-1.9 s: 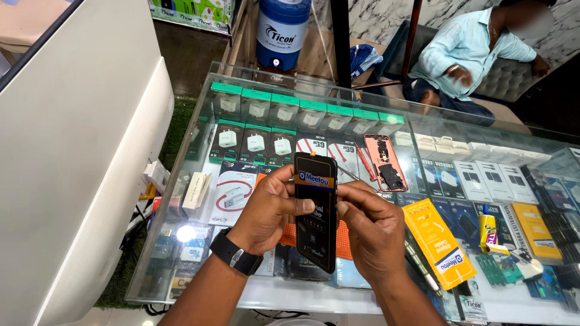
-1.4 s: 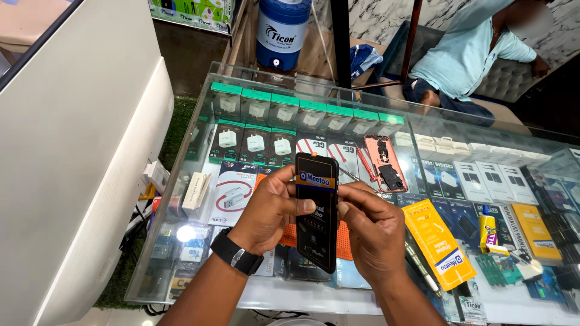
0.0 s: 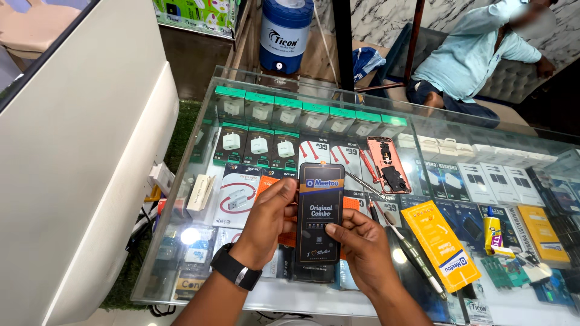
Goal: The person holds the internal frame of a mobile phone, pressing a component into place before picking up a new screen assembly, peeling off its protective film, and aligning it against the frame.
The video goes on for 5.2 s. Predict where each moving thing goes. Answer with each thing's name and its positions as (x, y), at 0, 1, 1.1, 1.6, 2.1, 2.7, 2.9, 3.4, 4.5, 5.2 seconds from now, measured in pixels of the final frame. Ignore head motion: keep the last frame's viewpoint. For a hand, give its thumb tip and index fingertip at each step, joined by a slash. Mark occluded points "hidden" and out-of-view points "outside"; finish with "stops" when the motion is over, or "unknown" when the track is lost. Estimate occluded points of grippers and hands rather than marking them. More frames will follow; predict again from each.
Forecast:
black smartphone with exposed back and Meetoo screen film: (320, 213) (290, 214) (290, 219) (300, 229) (308, 227) (313, 234) stops
left hand: (290, 179)/(308, 190) (267, 213)/(305, 204) (258, 211)/(300, 198) (290, 220)/(300, 207) (303, 221)/(308, 211) (309, 233)/(314, 221) (312, 233)/(316, 222) stops
right hand: (331, 228)/(326, 214) (302, 258)/(303, 233) (310, 255)/(317, 229) (326, 251)/(323, 235) (335, 237)/(333, 222) (335, 215)/(326, 207) (324, 215)/(321, 206) (325, 222)/(320, 205) (327, 216)/(321, 205) (331, 213)/(327, 200)

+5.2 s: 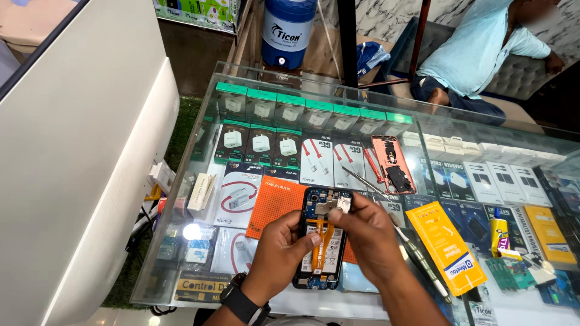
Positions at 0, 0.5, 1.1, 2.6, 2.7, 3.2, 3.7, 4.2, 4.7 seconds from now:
black smartphone with exposed back and Meetoo screen film: (322, 237) (324, 239) (326, 243) (307, 217) (308, 217) (310, 207) (317, 248) (321, 249) (318, 230)
left hand: (318, 236)/(323, 226) (319, 238)/(325, 228) (323, 243)/(326, 235) (300, 210)/(306, 199) (302, 210)/(308, 199) (303, 203)/(307, 191) (297, 238)/(334, 205) (313, 247)/(317, 227) (319, 227)/(321, 206)
right hand: (336, 215)/(332, 202) (346, 206)/(337, 201) (340, 204)/(336, 198) (323, 257)/(318, 251) (323, 256)/(321, 251) (336, 237)/(326, 230) (362, 267)/(337, 260) (361, 241)/(348, 232) (349, 229)/(341, 220)

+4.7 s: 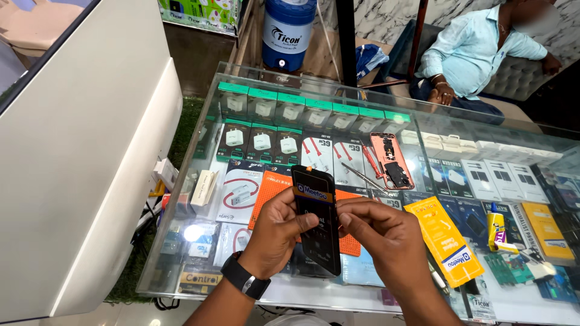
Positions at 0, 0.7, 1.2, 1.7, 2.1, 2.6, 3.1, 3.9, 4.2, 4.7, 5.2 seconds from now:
right hand: (347, 219)/(338, 211) (342, 220)/(336, 213) (342, 220)/(336, 215) (342, 220)/(336, 217) (342, 221)/(335, 218) (342, 218)/(335, 214) (341, 215)/(337, 201) (341, 220)/(335, 207) (341, 221)/(335, 207) (342, 223)/(336, 208) (343, 219)/(337, 197)

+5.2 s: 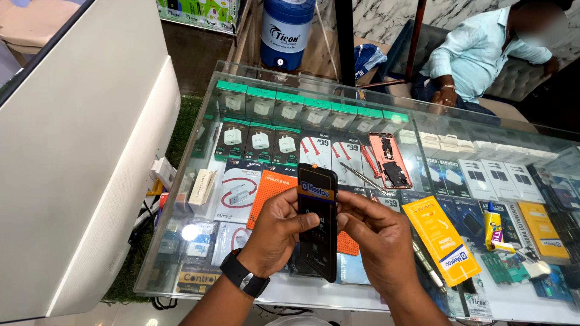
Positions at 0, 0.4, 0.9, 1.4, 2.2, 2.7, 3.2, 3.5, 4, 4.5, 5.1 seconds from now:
black smartphone with exposed back and Meetoo screen film: (318, 222) (321, 221) (321, 220) (320, 219) (315, 218) (315, 214) (324, 200) (326, 193) (327, 188) (326, 189) (319, 205)
left hand: (319, 218)/(323, 198) (321, 218)/(324, 197) (323, 217)/(327, 197) (323, 215)/(325, 196) (315, 216)/(320, 193) (316, 212)/(322, 190) (325, 195)/(329, 177) (327, 187)/(332, 172) (329, 182)/(333, 167) (327, 184)/(332, 170) (312, 186)/(324, 182)
right hand: (343, 220)/(337, 197) (347, 219)/(338, 201) (346, 218)/(337, 201) (344, 217)/(335, 201) (335, 221)/(330, 201) (336, 216)/(332, 198) (351, 196)/(342, 176) (353, 187)/(342, 170) (353, 182)/(342, 166) (352, 184)/(341, 167) (347, 196)/(333, 180)

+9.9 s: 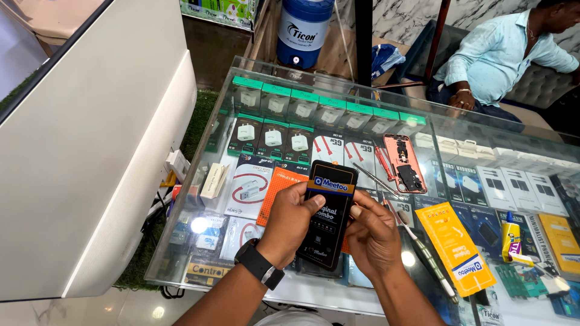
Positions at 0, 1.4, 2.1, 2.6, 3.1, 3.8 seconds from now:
black smartphone with exposed back and Meetoo screen film: (327, 215) (326, 214) (323, 209) (325, 211) (333, 208) (320, 203)
left hand: (323, 196)/(333, 191) (322, 197)/(332, 191) (317, 194)/(325, 189) (310, 187)/(325, 194) (284, 185)/(302, 189) (271, 216)/(265, 188)
right hand: (355, 210)/(344, 192) (355, 209)/(345, 192) (358, 214)/(340, 208) (338, 222)/(331, 215) (348, 220)/(342, 215) (334, 217)/(331, 207)

